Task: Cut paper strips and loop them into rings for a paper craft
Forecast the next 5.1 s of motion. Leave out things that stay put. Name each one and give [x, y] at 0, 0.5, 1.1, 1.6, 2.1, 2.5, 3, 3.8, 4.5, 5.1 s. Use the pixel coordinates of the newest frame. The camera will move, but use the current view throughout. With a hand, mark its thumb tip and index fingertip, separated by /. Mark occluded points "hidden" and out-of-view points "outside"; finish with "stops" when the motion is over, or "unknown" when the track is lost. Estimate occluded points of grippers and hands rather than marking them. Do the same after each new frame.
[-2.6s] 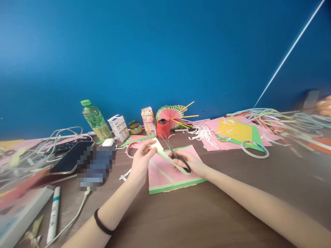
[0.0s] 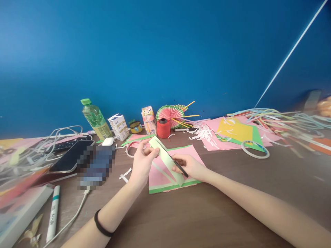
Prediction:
black-handled scissors: [172, 159] [174, 161] [174, 161] [173, 162] [173, 162] [173, 162] [176, 157] [205, 143] [207, 142] [207, 142]
wide pale green paper strip: [167, 161] [154, 158] [150, 156] [152, 156] [152, 156] [153, 157] [144, 164] [109, 165] [144, 139] [144, 141]
pink sheet with green borders: [170, 172] [170, 172] [170, 172] [170, 172] [170, 172] [170, 172] [170, 172] [170, 172] [177, 174] [182, 182]
short pale green paper piece: hidden hidden hidden hidden hidden hidden [167, 171] [167, 171] [167, 171] [168, 182]
left hand: [159, 148]/[152, 141] [149, 142]/[149, 143] [154, 147]/[156, 142] [157, 149]/[158, 141] [157, 148]/[158, 141] [157, 149]/[159, 141] [153, 147]/[155, 140] [131, 146]/[137, 146] [149, 155]/[154, 147] [154, 158]/[157, 151]
right hand: [171, 170]/[171, 169] [173, 167]/[170, 166] [172, 167]/[171, 167] [172, 168]/[171, 168] [172, 168]/[173, 168] [172, 168]/[173, 168] [174, 163]/[173, 162] [208, 142]/[204, 139] [179, 176]/[169, 171] [174, 180]/[175, 177]

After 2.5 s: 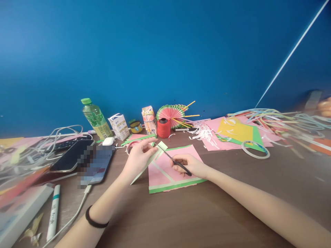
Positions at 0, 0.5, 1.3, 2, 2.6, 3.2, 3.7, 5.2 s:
black-handled scissors: [174, 161] [177, 156] [205, 143] stops
wide pale green paper strip: [153, 156] [144, 164] [109, 164] [144, 138] [145, 141] [124, 126] [139, 139] [140, 141]
pink sheet with green borders: [175, 171] [175, 171] [175, 171] [178, 174] [182, 182] stops
long narrow pale green paper strip: [161, 170] [161, 170] [161, 170] [161, 170] [161, 170] [161, 170] [161, 170] [164, 187]
short pale green paper piece: hidden [168, 170] [168, 170] [168, 170] [169, 181] [170, 182] [169, 181] [178, 162]
left hand: [157, 148]/[159, 141] [153, 147]/[155, 139] [132, 145]/[138, 145] [149, 154]/[154, 146] [154, 157]/[157, 150] [137, 144]/[131, 129] [151, 154]/[154, 150] [157, 180]/[158, 180]
right hand: [172, 168]/[174, 168] [174, 162]/[174, 162] [209, 142]/[205, 139] [179, 176]/[169, 171] [174, 180]/[175, 176] [175, 181]/[175, 177] [174, 180]/[175, 177] [183, 155]/[184, 157]

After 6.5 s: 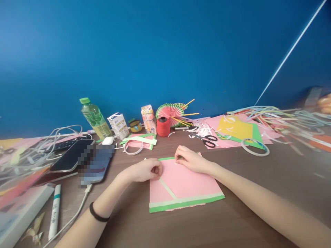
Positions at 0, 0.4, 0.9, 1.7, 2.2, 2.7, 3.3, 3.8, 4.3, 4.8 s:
pink sheet with green borders: [183, 181] [183, 181] [180, 185] [180, 184] [180, 183] [180, 181] [178, 190] stops
long narrow pale green paper strip: [163, 183] [163, 183] [160, 189] [163, 183] [161, 180] [163, 180] [158, 152] [159, 160] [149, 157] [152, 155]
short pale green paper piece: [177, 161] [177, 159] [183, 147] [183, 152] [182, 152] [184, 150] [184, 150] [182, 151] stops
left hand: [157, 178]/[159, 177] [157, 178]/[159, 177] [153, 182]/[155, 181] [154, 178]/[155, 178] [153, 172]/[155, 174] [155, 178]/[159, 178] [152, 156]/[155, 158] [150, 157]/[158, 157] [170, 167]/[171, 158] [172, 166]/[171, 156]
right hand: [178, 160]/[179, 162] [179, 157]/[180, 159] [183, 147]/[185, 148] [181, 152]/[185, 152] [182, 147]/[185, 151] [176, 164]/[176, 167] [171, 171]/[174, 170] [184, 148]/[181, 147] [182, 150]/[185, 151] [181, 150]/[184, 151]

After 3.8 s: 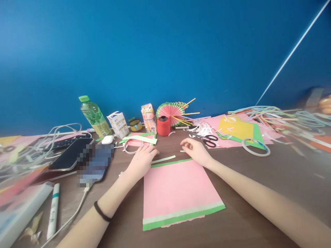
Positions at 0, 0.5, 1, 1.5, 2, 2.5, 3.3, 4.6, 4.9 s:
long narrow pale green paper strip: [160, 160] [151, 157] [155, 155] [155, 154] [155, 154] [145, 156] stops
thin white tape roll: [133, 145] [133, 145] [133, 145] [133, 145] [133, 145] [133, 145] [139, 140] [167, 152] [168, 152]
left hand: [151, 156]/[159, 156] [171, 166]/[172, 158] [173, 166]/[172, 156] [173, 166]/[174, 156] [173, 166]/[174, 155] [157, 154]/[161, 150] [136, 136]/[139, 134] [173, 159]/[177, 144] [173, 160]/[177, 144]
right hand: [185, 148]/[183, 146] [183, 149]/[186, 150] [182, 149]/[186, 151] [182, 149]/[186, 151] [182, 150]/[185, 151] [184, 145]/[187, 150] [186, 143]/[187, 150] [178, 157]/[168, 145] [179, 155]/[169, 148]

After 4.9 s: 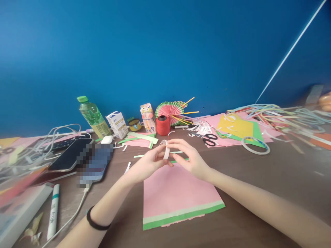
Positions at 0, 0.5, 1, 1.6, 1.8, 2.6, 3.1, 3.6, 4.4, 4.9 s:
left hand: [171, 160]/[175, 144] [170, 159]/[172, 148] [169, 153]/[167, 147] [171, 156]/[168, 149] [172, 157]/[168, 150] [172, 156]/[167, 149] [171, 158]/[167, 149] [169, 155]/[167, 147] [172, 161]/[167, 147] [171, 158]/[167, 144]
right hand: [176, 155]/[166, 147] [176, 155]/[166, 148] [175, 157]/[169, 153] [175, 156]/[172, 156] [176, 155]/[174, 157] [176, 155]/[175, 157] [175, 156]/[174, 158] [176, 157]/[174, 158] [174, 158]/[173, 161] [173, 160]/[171, 164]

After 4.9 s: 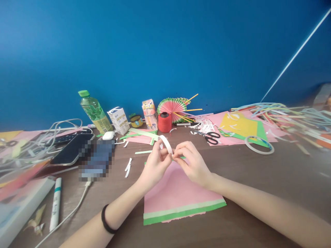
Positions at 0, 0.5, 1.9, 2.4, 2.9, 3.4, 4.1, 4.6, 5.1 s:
thin white tape roll: [165, 147] [164, 147] [165, 147] [163, 148] [160, 148] [159, 148] [158, 148] [160, 149] [160, 150]
left hand: [174, 154]/[170, 140] [173, 154]/[168, 138] [172, 155]/[171, 146] [172, 155]/[167, 149] [170, 151]/[165, 147] [170, 154]/[164, 143] [169, 152]/[162, 144] [170, 154]/[163, 147] [171, 157]/[167, 147]
right hand: [176, 157]/[174, 160] [176, 157]/[174, 159] [175, 156]/[176, 155] [175, 158]/[176, 160] [175, 160]/[176, 166] [176, 156]/[172, 153] [175, 154]/[166, 148] [175, 154]/[173, 154] [176, 155]/[175, 158]

